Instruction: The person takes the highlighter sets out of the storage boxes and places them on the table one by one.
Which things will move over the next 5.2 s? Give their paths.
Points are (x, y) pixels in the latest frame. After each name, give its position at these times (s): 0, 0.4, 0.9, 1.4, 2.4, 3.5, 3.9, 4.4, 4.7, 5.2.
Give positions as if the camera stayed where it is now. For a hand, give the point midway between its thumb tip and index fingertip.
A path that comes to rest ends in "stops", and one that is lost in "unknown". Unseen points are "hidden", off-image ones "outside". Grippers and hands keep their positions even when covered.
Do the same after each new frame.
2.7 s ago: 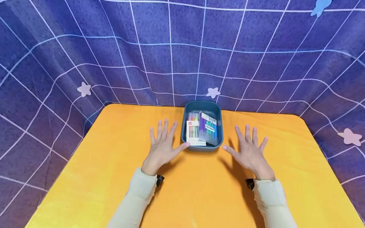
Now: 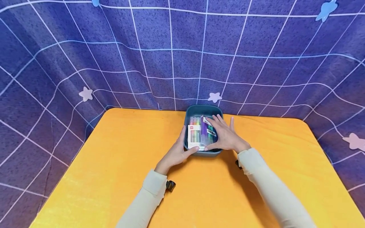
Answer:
clear pack of purple and green highlighters: (209, 132) (209, 132) (208, 133) (209, 132) (207, 133) (211, 134) (212, 140) (207, 154) (205, 161) (197, 172)
right hand: (201, 133) (202, 133) (204, 133) (202, 133) (200, 132) (202, 134) (201, 143) (196, 156) (193, 164) (185, 176)

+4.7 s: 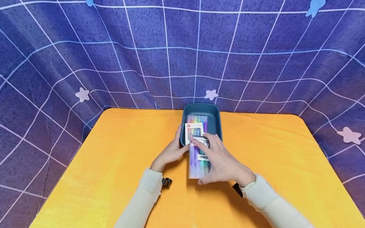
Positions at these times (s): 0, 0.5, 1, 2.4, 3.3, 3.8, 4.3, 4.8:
clear pack of purple and green highlighters: (202, 157) (194, 168) (190, 179) (190, 186) stops
right hand: (191, 160) (183, 172) (178, 183) (176, 190) (176, 188) (176, 179) (182, 160) (188, 143)

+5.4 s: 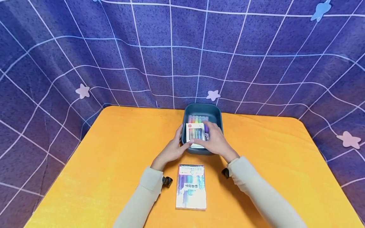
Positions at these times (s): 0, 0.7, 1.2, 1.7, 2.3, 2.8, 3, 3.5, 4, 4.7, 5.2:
white highlighter box with window: (196, 135) (196, 135) (196, 135) (195, 134) (196, 133) (198, 129) (200, 128) (205, 129) (207, 137) (211, 151) (214, 161)
right hand: (194, 130) (195, 129) (195, 128) (196, 129) (198, 128) (200, 125) (202, 125) (208, 126) (210, 133) (214, 148) (217, 157)

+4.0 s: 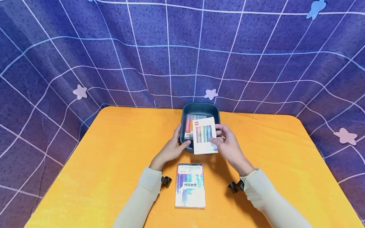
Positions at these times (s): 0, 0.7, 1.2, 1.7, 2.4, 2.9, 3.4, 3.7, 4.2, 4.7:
white highlighter box with window: (205, 136) (209, 150) (212, 159) (216, 169) (219, 178) (219, 182) stops
right hand: (208, 132) (212, 147) (215, 156) (219, 165) (221, 174) (222, 178) (222, 177) (222, 177) (223, 177) (222, 168)

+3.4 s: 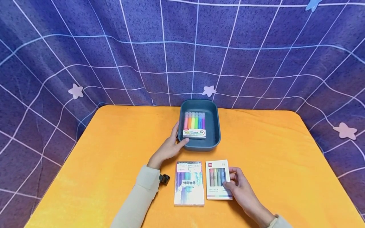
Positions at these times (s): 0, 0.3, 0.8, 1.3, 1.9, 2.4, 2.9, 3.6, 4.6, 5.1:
right hand: (221, 175) (221, 174) (222, 175) (221, 166) (217, 150) (210, 138) (202, 129) (194, 123) stops

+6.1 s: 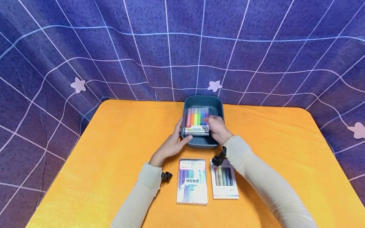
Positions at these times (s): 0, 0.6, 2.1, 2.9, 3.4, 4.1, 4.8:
clear pack of rainbow highlighters: (197, 121) (197, 121) (198, 120) (209, 120) (222, 130) (235, 149) (254, 167)
right hand: (200, 118) (200, 119) (200, 118) (213, 116) (227, 126) (241, 147) (260, 165)

